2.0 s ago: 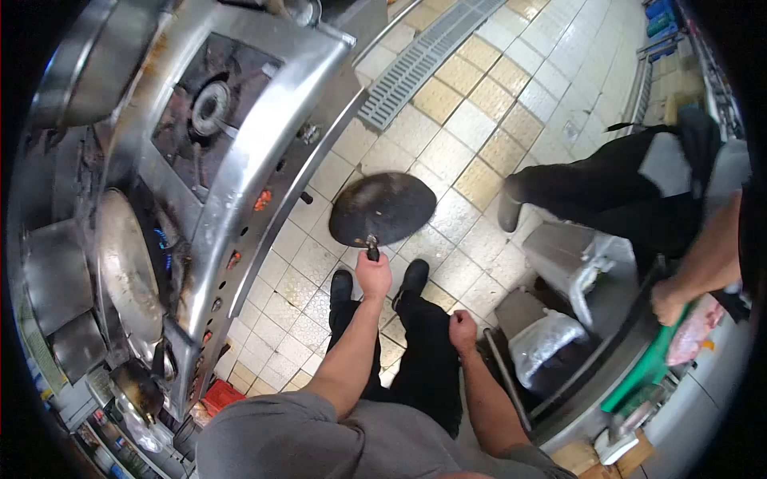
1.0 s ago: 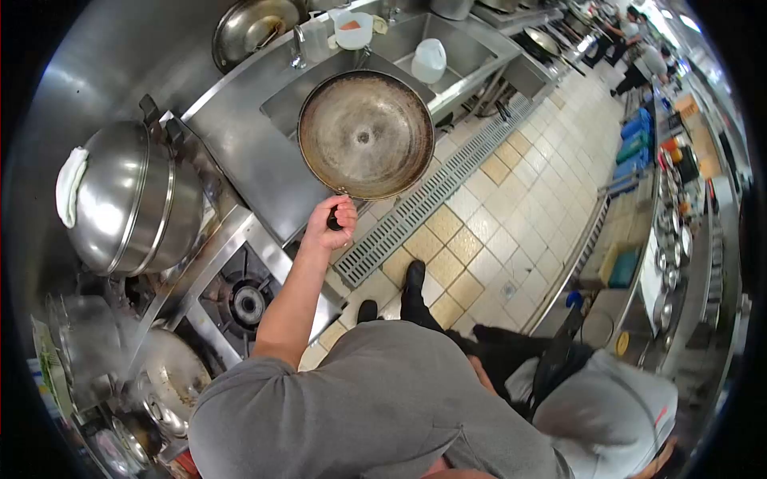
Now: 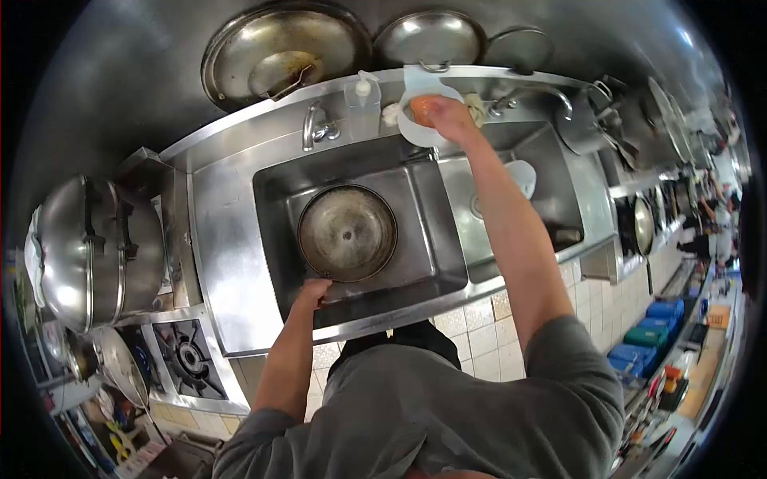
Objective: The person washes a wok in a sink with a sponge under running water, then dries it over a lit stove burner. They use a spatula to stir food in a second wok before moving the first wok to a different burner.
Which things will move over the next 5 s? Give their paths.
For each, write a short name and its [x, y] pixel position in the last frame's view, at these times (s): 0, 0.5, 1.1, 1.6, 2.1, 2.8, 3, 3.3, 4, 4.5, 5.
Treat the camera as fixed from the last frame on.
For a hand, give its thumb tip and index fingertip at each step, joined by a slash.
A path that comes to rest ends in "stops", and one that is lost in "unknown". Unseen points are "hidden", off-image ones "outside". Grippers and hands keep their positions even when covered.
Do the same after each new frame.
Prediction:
dark round wok with black handle: [348, 234] [354, 222] [354, 222] [348, 234] [339, 224] [340, 224] [339, 224] [337, 224] [341, 223] [347, 219] [328, 245]
orange scouring sponge: [423, 109] [410, 116] [408, 205] [302, 213] [334, 184] [302, 242] [308, 205] [319, 189] [309, 247] [350, 239] [355, 274]
left hand: [330, 279]/[329, 285] [330, 222]/[320, 206] [335, 131]/[344, 145] [334, 285]/[330, 278] [320, 275]/[321, 273] [311, 269]/[311, 266] [313, 271]/[311, 267] [310, 270]/[310, 266] [313, 270]/[311, 265] [344, 271]/[344, 268] [333, 304]/[332, 297]
right hand: [429, 106]/[428, 102] [414, 110]/[413, 111] [409, 190]/[406, 180] [306, 212]/[296, 211] [324, 201]/[322, 189] [305, 247]/[294, 240] [308, 228]/[304, 224] [309, 216]/[308, 212] [311, 252]/[303, 248] [355, 250]/[343, 238] [361, 286]/[350, 287]

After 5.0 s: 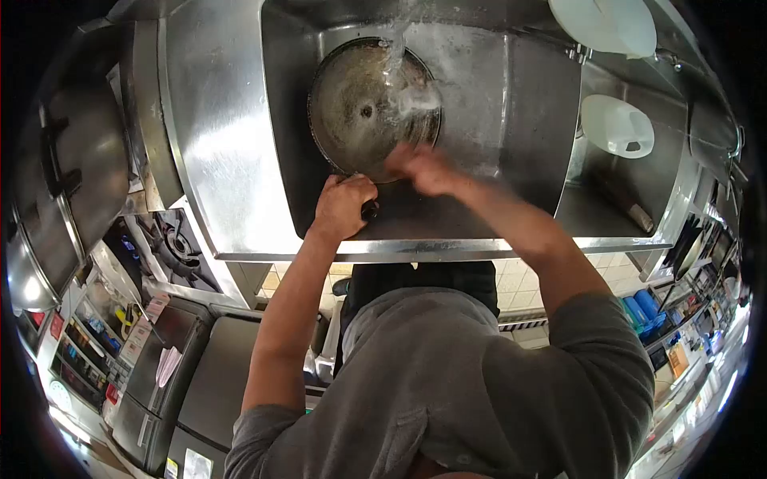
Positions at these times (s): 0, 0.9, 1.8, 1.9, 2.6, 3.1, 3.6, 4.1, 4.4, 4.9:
dark round wok with black handle: [374, 110] [372, 111] [360, 121] [360, 124] [367, 127] [372, 116] [378, 111] [381, 103] [379, 118] [402, 124]
orange scouring sponge: [404, 157] [405, 153] [360, 71] [350, 138] [388, 76] [396, 70] [327, 118] [405, 155] [400, 160] [430, 162]
left hand: [369, 207]/[370, 200] [364, 204]/[365, 198] [364, 215]/[357, 202] [362, 221]/[357, 205] [365, 221]/[359, 200] [363, 215]/[355, 198] [367, 218]/[362, 199] [355, 192]/[349, 174] [342, 186]/[336, 183] [353, 194]/[337, 188]
right hand: [411, 181]/[394, 176] [406, 167]/[395, 158] [337, 96]/[335, 71] [346, 161]/[331, 149] [385, 106]/[364, 88] [394, 88]/[384, 72] [333, 136]/[324, 127] [409, 164]/[389, 147] [398, 175]/[378, 170] [418, 178]/[406, 174]

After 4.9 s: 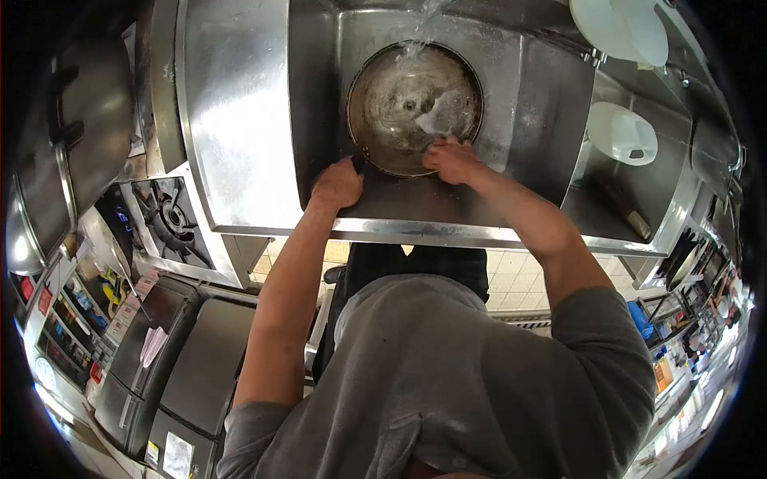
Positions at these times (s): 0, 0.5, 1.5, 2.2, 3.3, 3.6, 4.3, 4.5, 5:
orange scouring sponge: [436, 151] [366, 159] [432, 157] [448, 81] [416, 113] [406, 124] stops
left hand: [361, 173]/[344, 166] [359, 177]/[344, 172] [359, 177]/[346, 174] [354, 176]/[348, 168] outside [364, 69]/[355, 54] unknown
right hand: [426, 164]/[414, 160] [383, 165]/[374, 163] [435, 168]/[421, 163] [436, 96]/[430, 88] outside outside outside outside [442, 53]/[428, 44]

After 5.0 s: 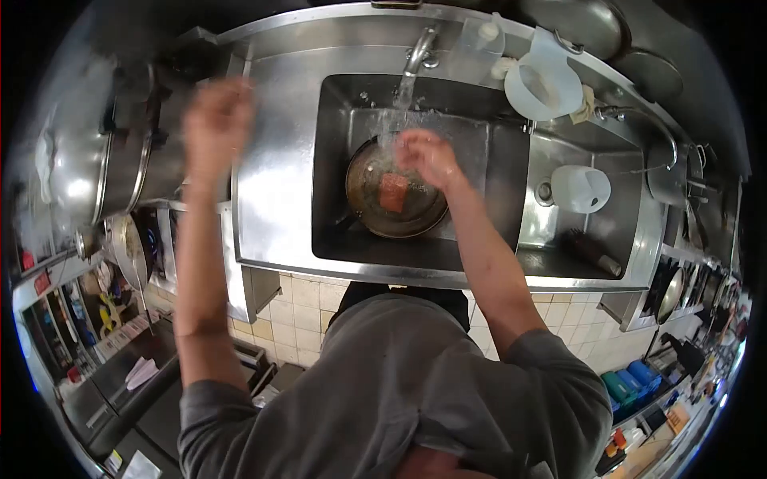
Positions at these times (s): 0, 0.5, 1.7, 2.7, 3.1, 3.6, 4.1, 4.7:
dark round wok with black handle: [398, 187] [398, 187] [447, 157] [434, 207] [434, 209] [432, 209] [438, 223] [417, 210]
orange scouring sponge: [393, 192] [393, 192] [566, 161] [548, 86] [539, 84] [543, 89] [562, 91] [439, 230]
left hand: [248, 98]/[247, 80] [393, 153]/[390, 155] [421, 127]/[414, 134] [410, 227]/[401, 228] [409, 230]/[401, 232] [405, 224]/[398, 227] [414, 179]/[406, 184] [373, 216]/[370, 221]
right hand: [409, 141]/[401, 136] [416, 206]/[407, 198] [564, 155]/[548, 134] [557, 80]/[556, 75] [544, 93]/[540, 78] [542, 86]/[545, 83] [575, 96]/[576, 88] [440, 235]/[435, 234]

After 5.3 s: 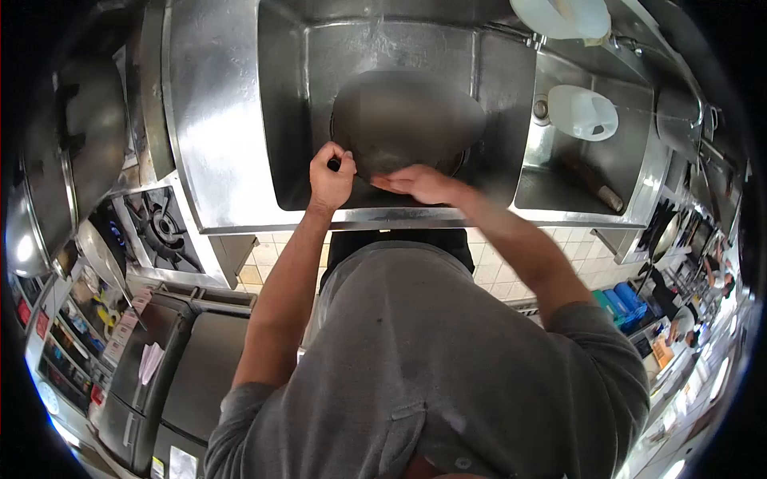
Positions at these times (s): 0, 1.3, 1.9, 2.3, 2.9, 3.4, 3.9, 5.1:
dark round wok with black handle: [403, 132] [395, 133] [380, 134] [374, 140] [377, 143] [379, 140] [378, 141] [361, 144]
orange scouring sponge: [387, 182] [330, 131] [325, 131] [333, 114] [323, 125] [332, 164] [336, 179] [385, 186]
left hand: [348, 149]/[345, 159] [333, 153]/[332, 161] [321, 151]/[317, 160] [307, 155]/[303, 164] [306, 152]/[303, 161] [308, 151]/[306, 159] [307, 156]/[304, 164] [304, 151]/[300, 160]
right hand: [393, 182]/[391, 183] [336, 142]/[327, 129] [335, 118]/[328, 115] [328, 114]/[324, 111] [324, 132]/[317, 126] [337, 167]/[328, 165] [347, 179]/[339, 176] [381, 186]/[393, 185]

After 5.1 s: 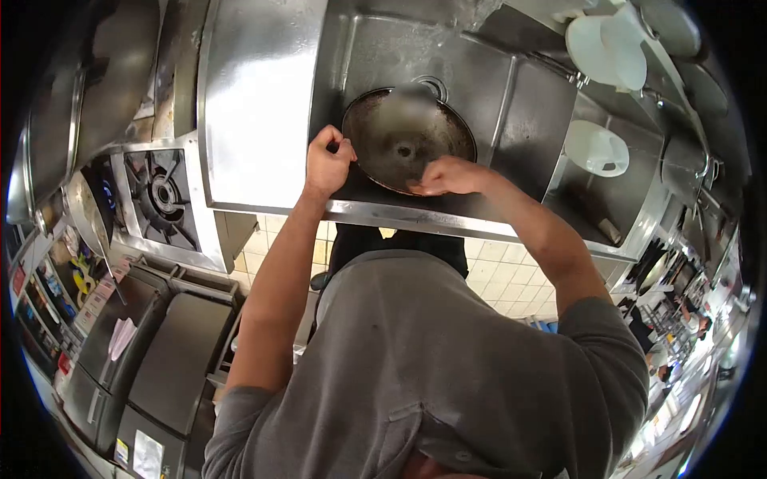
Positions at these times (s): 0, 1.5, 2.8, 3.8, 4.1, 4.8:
orange scouring sponge: [419, 188] [375, 174] [364, 120] [369, 108] [386, 107] [387, 102]
right hand: [418, 188]/[426, 188] [375, 171]/[382, 172] [384, 108]/[382, 102] [375, 114]/[372, 113] [382, 108]/[382, 106] [381, 106]/[373, 99]

